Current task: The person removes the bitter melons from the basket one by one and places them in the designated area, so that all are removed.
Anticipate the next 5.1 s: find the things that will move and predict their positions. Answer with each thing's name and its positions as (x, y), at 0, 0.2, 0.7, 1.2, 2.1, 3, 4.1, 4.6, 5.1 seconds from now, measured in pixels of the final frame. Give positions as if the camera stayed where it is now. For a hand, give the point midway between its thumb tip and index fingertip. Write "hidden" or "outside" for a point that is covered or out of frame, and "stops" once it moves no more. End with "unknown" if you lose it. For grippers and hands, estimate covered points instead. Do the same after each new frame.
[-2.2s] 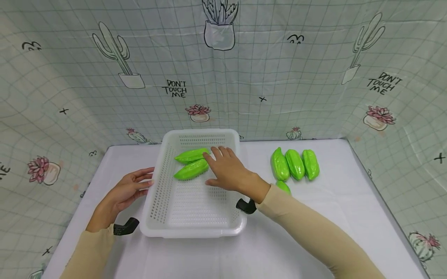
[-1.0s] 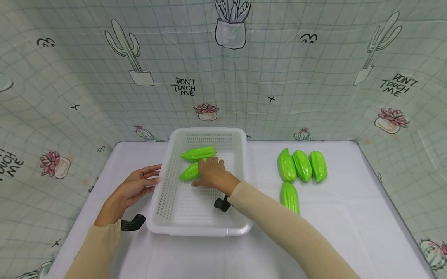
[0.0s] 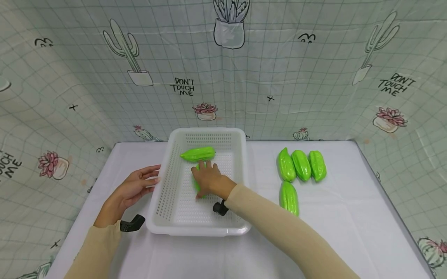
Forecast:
green bitter melon: (198, 181) (200, 181) (202, 177) (215, 171) (261, 164) (299, 176) (311, 199) (308, 203) (306, 203)
right hand: (197, 183) (200, 184) (202, 181) (213, 174) (256, 167) (294, 177) (304, 198) (302, 203) (301, 203)

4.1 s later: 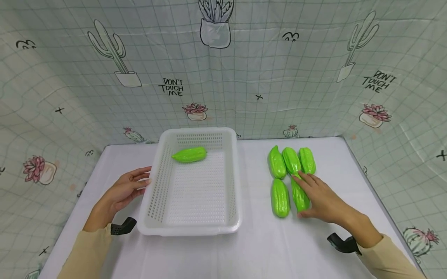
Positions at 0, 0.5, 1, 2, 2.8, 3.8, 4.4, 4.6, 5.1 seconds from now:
right hand: (294, 195) (292, 200) (292, 199) (290, 194) (247, 165) (201, 158) (197, 157) (194, 157) (189, 163)

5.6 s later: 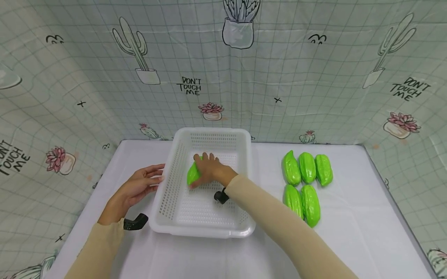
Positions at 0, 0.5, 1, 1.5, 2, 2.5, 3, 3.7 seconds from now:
green bitter melon: (195, 172) (193, 175) (201, 170) (231, 171) (276, 177) (310, 190) (328, 198) (331, 208)
right hand: (195, 172) (193, 175) (200, 172) (230, 176) (275, 181) (308, 191) (326, 199) (328, 208)

